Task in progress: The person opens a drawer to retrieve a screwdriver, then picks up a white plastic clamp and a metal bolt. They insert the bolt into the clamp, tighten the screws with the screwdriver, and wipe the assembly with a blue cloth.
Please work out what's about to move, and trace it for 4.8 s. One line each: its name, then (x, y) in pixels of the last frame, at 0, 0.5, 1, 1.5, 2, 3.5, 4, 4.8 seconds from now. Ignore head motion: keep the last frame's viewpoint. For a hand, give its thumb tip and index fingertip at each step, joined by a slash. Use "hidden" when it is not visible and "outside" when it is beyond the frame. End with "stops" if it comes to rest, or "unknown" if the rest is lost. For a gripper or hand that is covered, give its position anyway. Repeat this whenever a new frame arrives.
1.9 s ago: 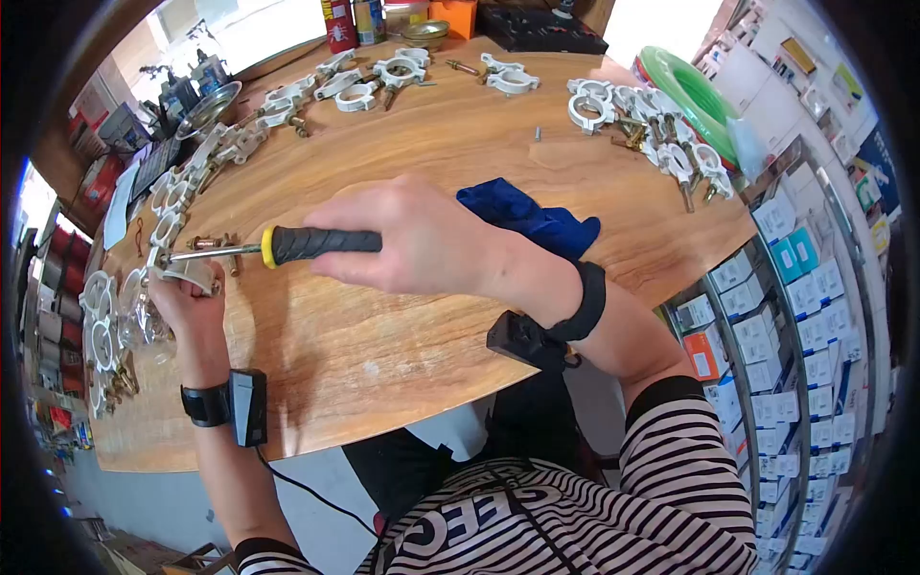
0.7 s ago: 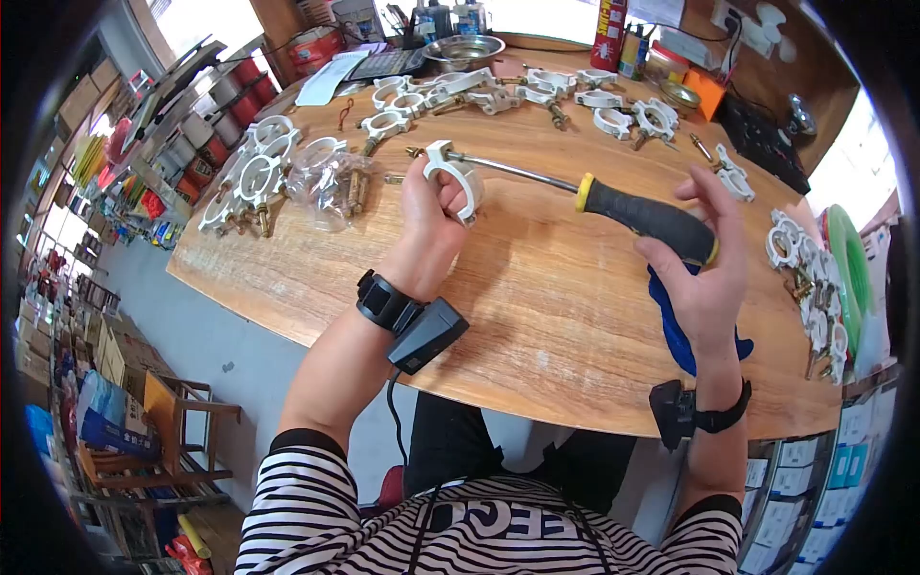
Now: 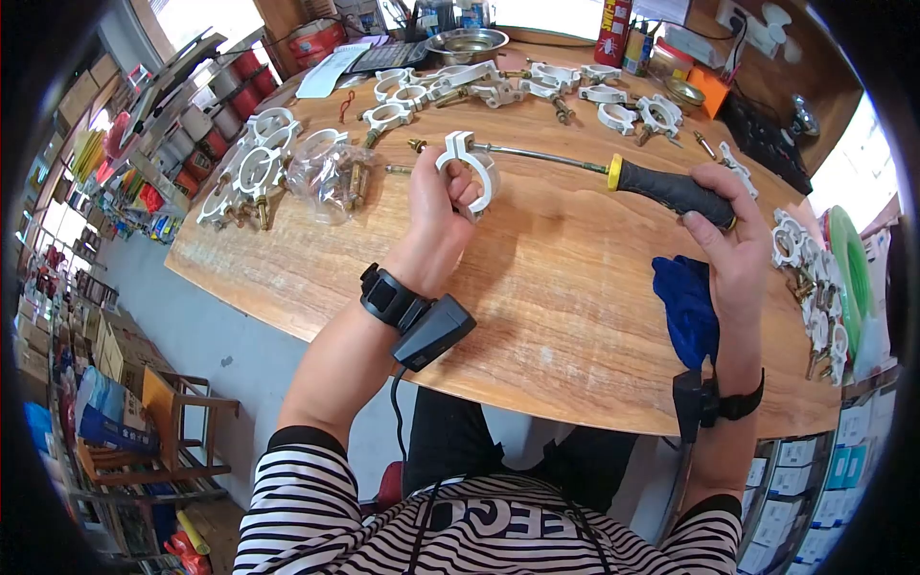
black and yellow screwdriver: (621, 174) (634, 172) (654, 182) (649, 215) stops
white plastic pipe clamp with anchor bolt: (464, 170) (459, 166) (449, 163) (462, 168) (463, 169) (492, 189) (489, 197) (519, 228)
small silver screw: (480, 147) (499, 147) (566, 210) (566, 210) (614, 217) hidden hidden hidden
left hand: (440, 146)/(444, 172) (435, 144)/(439, 167) (426, 135)/(427, 161) (439, 136)/(439, 160) (443, 135)/(443, 161) (477, 142)/(472, 174) (490, 154)/(481, 179) (528, 164)/(521, 195)
right hand: (692, 218)/(699, 178) (699, 215)/(705, 180) (709, 196)/(701, 189) (676, 212)/(680, 198) (619, 235)/(613, 228) (706, 203)/(707, 207) (717, 205)/(719, 199) (742, 237)/(752, 241)

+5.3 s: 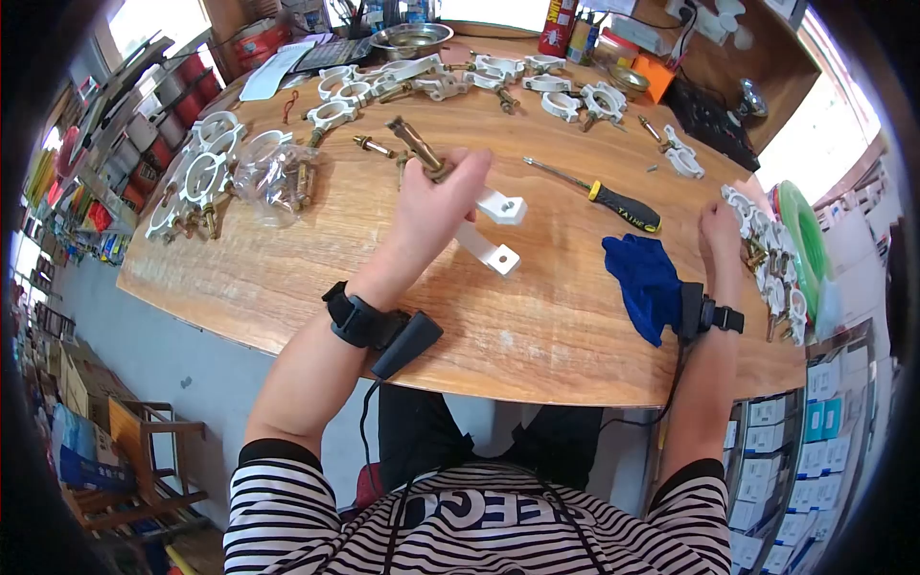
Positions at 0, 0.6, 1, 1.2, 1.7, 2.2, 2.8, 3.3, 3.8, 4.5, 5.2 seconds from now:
white plastic pipe clamp with anchor bolt: (480, 216) (463, 220) (479, 230) (483, 232) (490, 232) (543, 214) (530, 226) stops
small silver screw: hidden (509, 195) (512, 192) (510, 193) (515, 196) (566, 178) (553, 187) (567, 187) (561, 183) (566, 186) hidden
left hand: (487, 156)/(479, 187) (468, 156)/(470, 194) (478, 167)/(482, 204) (474, 168)/(480, 207) (468, 169)/(479, 207) (509, 151)/(522, 190) (495, 167)/(509, 197) (494, 167)/(512, 199) (491, 165)/(514, 198) (495, 166)/(516, 201) (503, 151)/(518, 191)
right hand: (705, 209)/(712, 209) (527, 211)/(534, 196) (528, 208)/(535, 200) (524, 214)/(531, 202) (520, 210)/(526, 201) (578, 184)/(575, 178) (559, 187)/(558, 188) (563, 188)/(557, 209) (554, 189)/(549, 202) (568, 187)/(570, 198) (585, 169)/(565, 204)

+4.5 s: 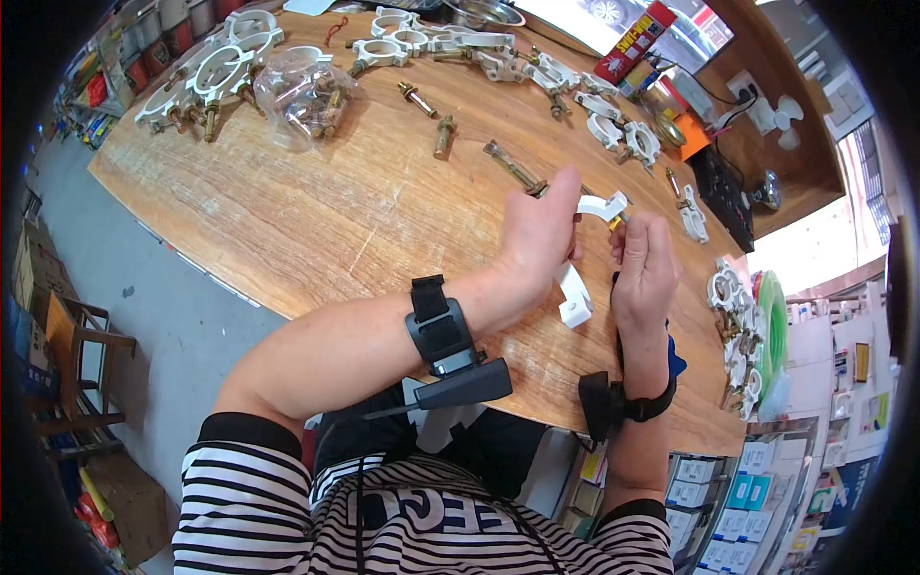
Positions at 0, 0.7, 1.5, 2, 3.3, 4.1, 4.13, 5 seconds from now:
small silver screw: (624, 217) hidden hidden (638, 219) hidden hidden hidden (645, 236)
left hand: (567, 170)/(574, 213) (594, 162)/(589, 206) (600, 168)/(592, 218) (585, 157)/(580, 202) (594, 156)/(588, 205) (592, 157)/(586, 212) (593, 158)/(586, 213) (595, 166)/(586, 215)
right hand: (635, 220)/(625, 230) (658, 212)/(622, 235) (663, 232)/(634, 235) (632, 224)/(629, 227) (656, 225)/(629, 228) (657, 221)/(628, 231) (659, 223)/(628, 235) (663, 220)/(642, 260)

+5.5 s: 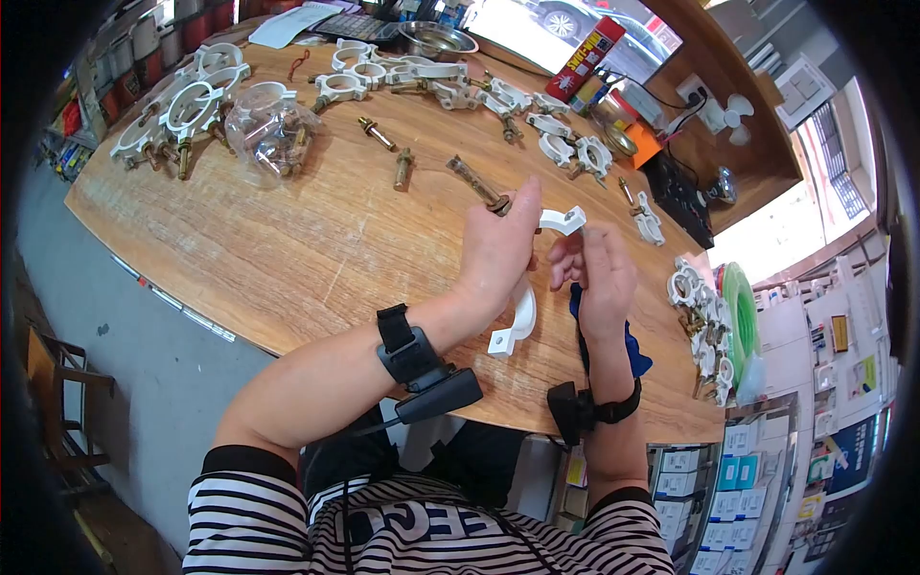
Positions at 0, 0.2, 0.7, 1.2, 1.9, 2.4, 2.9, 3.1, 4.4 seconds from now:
small silver screw: (585, 240) (582, 237) (581, 231) (579, 234) (565, 227) (569, 226) (570, 235) (578, 232) (579, 235)
right hand: (596, 228)/(569, 246) (598, 231)/(570, 253) (609, 225)/(571, 251) (585, 229)/(569, 240) (578, 228)/(559, 232) (593, 227)/(572, 223) (587, 229)/(564, 236) (588, 232)/(564, 257) (581, 244)/(582, 249)

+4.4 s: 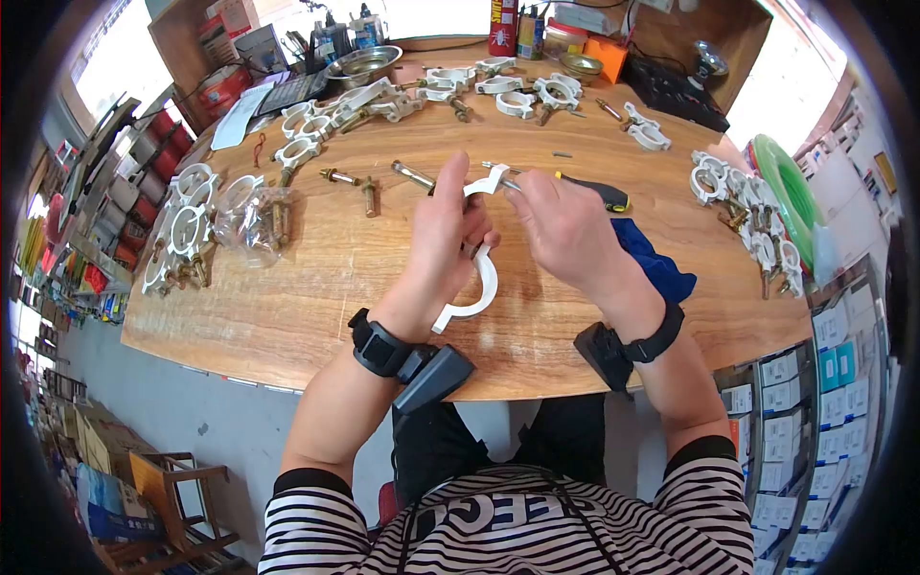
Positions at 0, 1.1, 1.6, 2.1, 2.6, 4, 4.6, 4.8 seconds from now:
white plastic pipe clamp with anchor bolt: (476, 239) (475, 236) (474, 235) (476, 236) (472, 235) (503, 195) (485, 192) (479, 194)
small silver screw: (510, 185) (516, 186) (510, 181) (515, 187) (512, 194) hidden (524, 223) (512, 220)
left hand: (458, 155)/(469, 194) (460, 152)/(471, 187) (459, 152)/(466, 191) (462, 154)/(472, 200) (455, 156)/(463, 197) (491, 164)/(514, 161) (480, 159)/(495, 155) (468, 162)/(486, 156)
right hand: (512, 193)/(525, 197) (528, 184)/(516, 205) (520, 194)/(513, 203) (522, 194)/(512, 195) (522, 200)/(519, 204) (531, 194)/(524, 195) (551, 185)/(544, 194) (525, 220)/(530, 212)

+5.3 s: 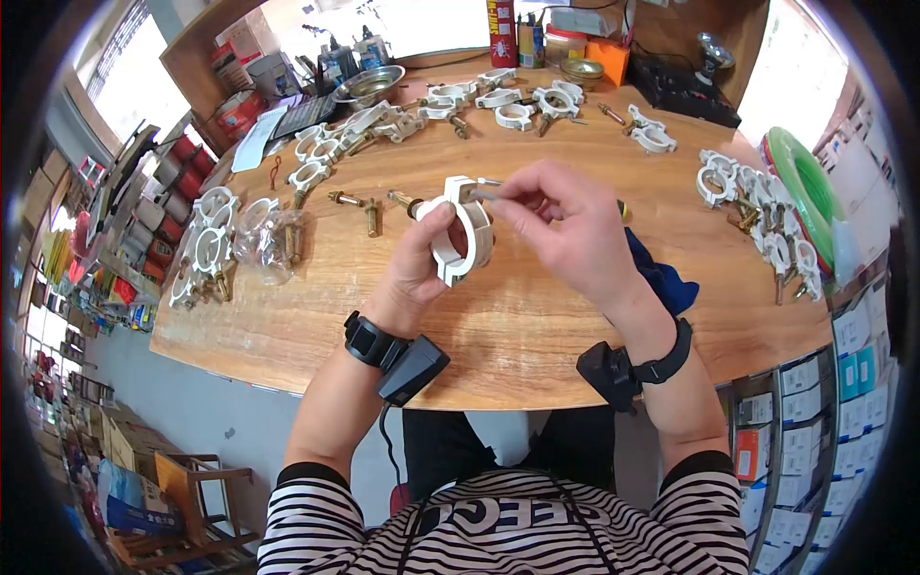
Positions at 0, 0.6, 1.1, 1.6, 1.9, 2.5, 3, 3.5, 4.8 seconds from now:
black and yellow screwdriver: (622, 210) (622, 210) (622, 210) (622, 210) (622, 210) hidden hidden hidden (557, 197)
white plastic pipe clamp with anchor bolt: (460, 231) (483, 240) (481, 244) (490, 252) (488, 249) (487, 223) (488, 215) (482, 231) (406, 203)
small silver screw: (486, 194) (505, 197) (503, 208) (522, 221) (517, 220) (520, 194) (519, 192) (504, 193) (415, 163)
left hand: (434, 203)/(472, 197) (465, 193)/(507, 206) (463, 193)/(502, 219) (468, 201)/(521, 222) (467, 201)/(523, 216) (487, 211)/(496, 197) (492, 219)/(484, 193) (466, 191)/(494, 193) (385, 169)/(408, 171)
right hand: (507, 208)/(513, 199) (512, 208)/(524, 208) (514, 225)/(511, 213) (530, 231)/(509, 196) (527, 227)/(509, 190) (527, 193)/(520, 185) (525, 191)/(515, 182) (513, 193)/(513, 194) (603, 232)/(609, 195)

